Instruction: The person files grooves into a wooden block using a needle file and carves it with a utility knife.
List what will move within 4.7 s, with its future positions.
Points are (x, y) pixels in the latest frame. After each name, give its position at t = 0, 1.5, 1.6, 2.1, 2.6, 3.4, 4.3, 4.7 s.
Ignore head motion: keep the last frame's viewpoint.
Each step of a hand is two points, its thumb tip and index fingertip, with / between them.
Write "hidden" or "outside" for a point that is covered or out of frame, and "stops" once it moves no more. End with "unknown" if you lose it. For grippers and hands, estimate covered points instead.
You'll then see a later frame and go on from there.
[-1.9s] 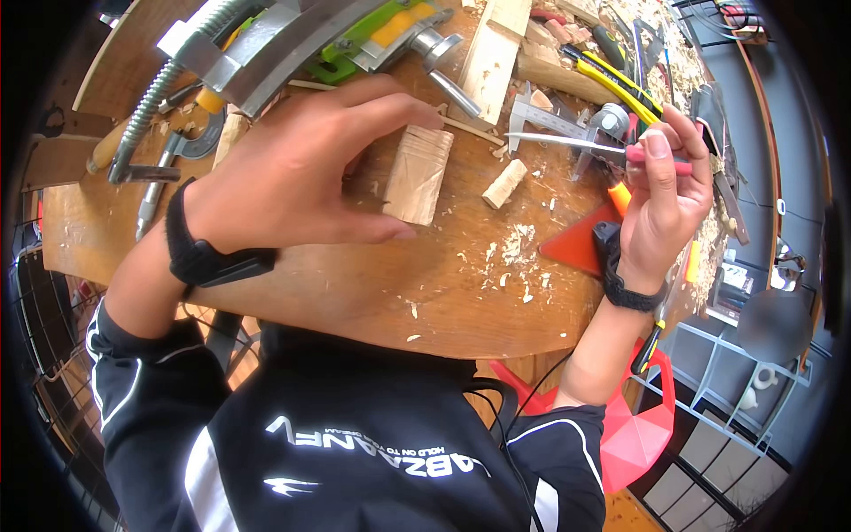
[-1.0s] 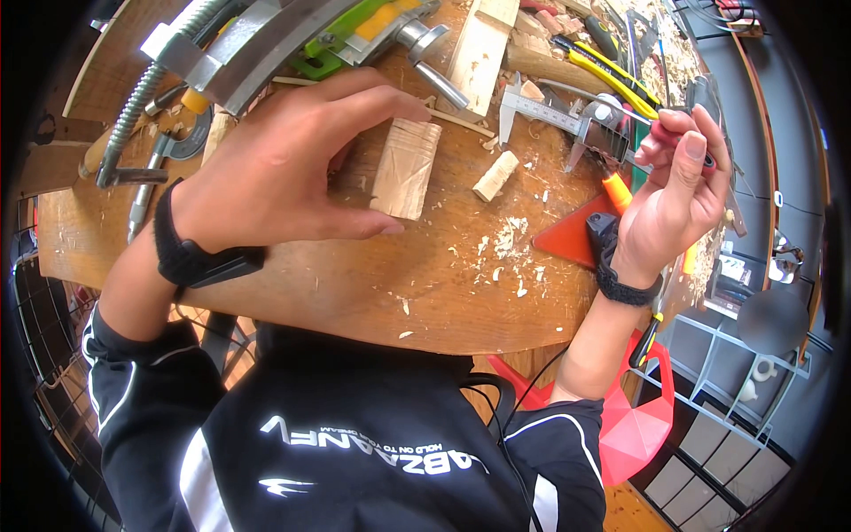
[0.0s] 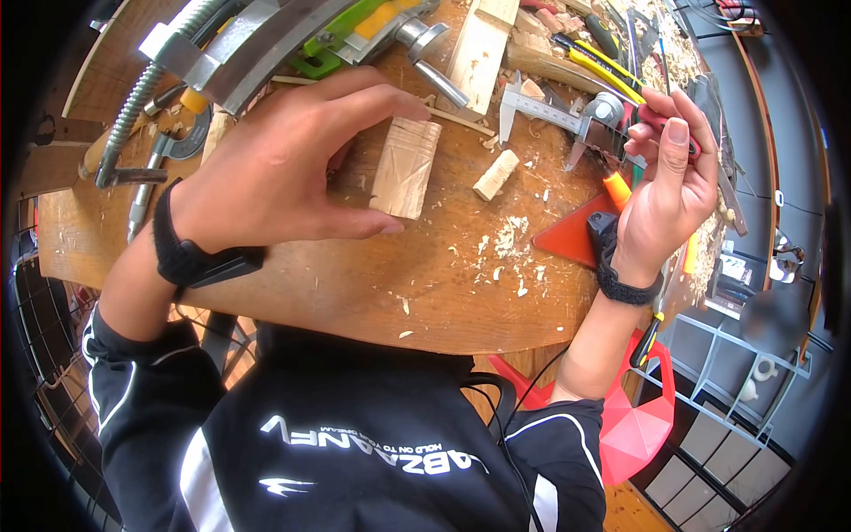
red-handled needle file: (630, 104) (624, 99) (624, 99) (629, 106) (547, 133) (470, 149) (514, 155) (501, 155)
right hand: (678, 120)/(675, 90) (669, 120)/(666, 90) (672, 119)/(666, 90) (691, 129)/(676, 95) (639, 154)/(607, 127) (523, 174)/(512, 150) (560, 178)/(558, 155) (547, 184)/(549, 158)

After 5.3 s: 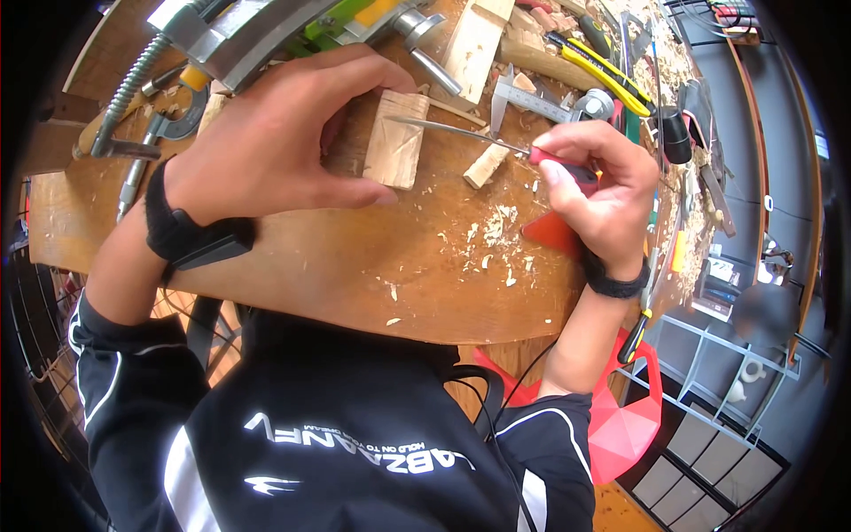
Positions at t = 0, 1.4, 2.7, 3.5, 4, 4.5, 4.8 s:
red-handled needle file: (503, 144) (490, 141) (548, 188) (477, 326) (489, 281) (589, 178) (531, 113)
left hand: (369, 186)/(410, 86) (371, 189)/(407, 89) (373, 183)/(417, 88) (382, 202)/(400, 84) (383, 201)/(406, 84) (380, 185)/(415, 87) (378, 185)/(410, 89)
right hand: (545, 167)/(546, 148) (531, 167)/(533, 139) (584, 207)/(601, 193) (506, 333)/(516, 324) (520, 293)/(533, 282) (619, 202)/(630, 193) (570, 121)/(583, 116)

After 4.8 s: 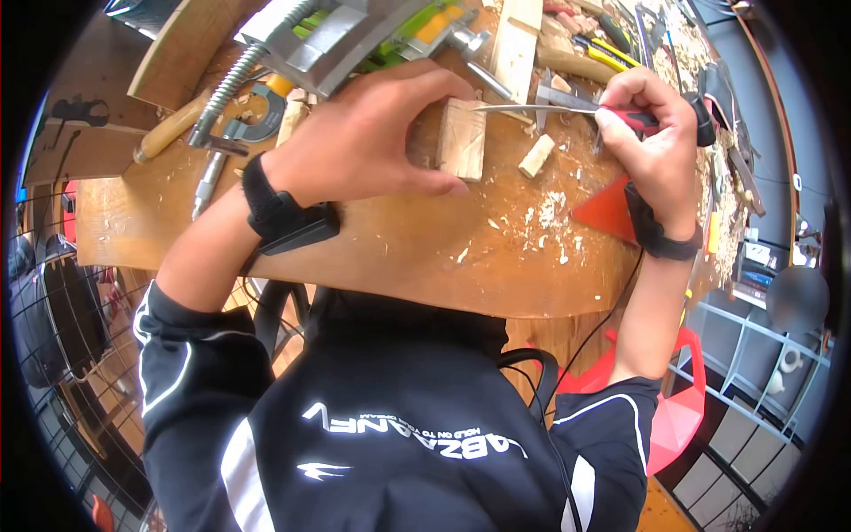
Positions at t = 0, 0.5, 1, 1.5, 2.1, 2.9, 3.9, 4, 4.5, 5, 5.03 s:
red-handled needle file: (569, 110) (550, 130) (547, 131) (533, 141) (534, 137) (559, 136) (546, 132) stops
right hand: (600, 115)/(610, 110) (576, 136)/(591, 128) (578, 144)/(587, 133) (565, 156)/(571, 146) (564, 154)/(575, 142) (586, 144)/(601, 134) (580, 143)/(582, 130) (575, 145)/(571, 130) stops

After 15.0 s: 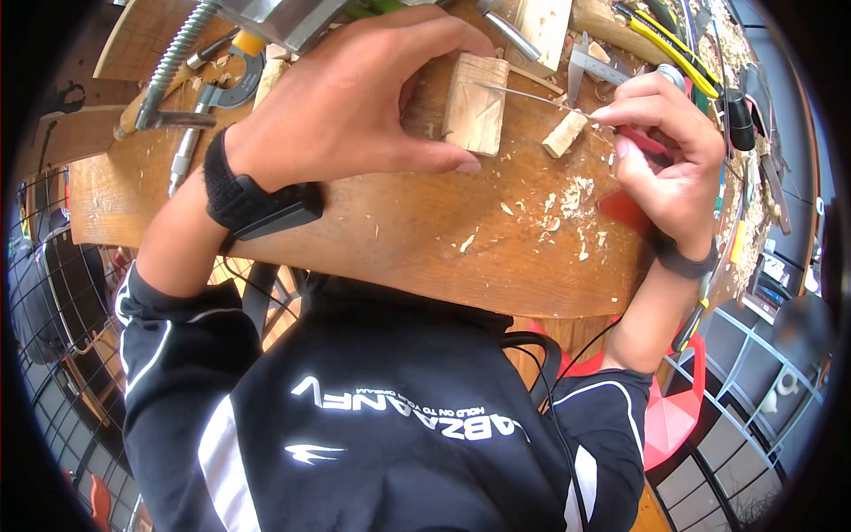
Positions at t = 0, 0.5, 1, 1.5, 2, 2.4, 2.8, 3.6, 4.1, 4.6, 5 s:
red-handled needle file: (581, 113) (593, 116) (617, 114) (610, 131) (610, 124) (616, 129) (616, 131) stops
left hand: (459, 156)/(497, 56) (461, 160)/(478, 43) (468, 166)/(484, 43) (476, 182)/(483, 43) (474, 185)/(484, 47) (476, 185)/(486, 49) (464, 179)/(487, 49) (465, 175)/(489, 46) (455, 165)/(478, 46) (455, 165)/(477, 47) unknown
right hand: (623, 142)/(602, 118) (637, 142)/(620, 119) (650, 132)/(650, 102) (648, 148)/(642, 118) (670, 138)/(642, 105) (682, 134)/(649, 105) (681, 140)/(645, 110) (677, 141)/(649, 110) (670, 147)/(645, 115) (675, 144)/(647, 114) (661, 146)/(638, 115)

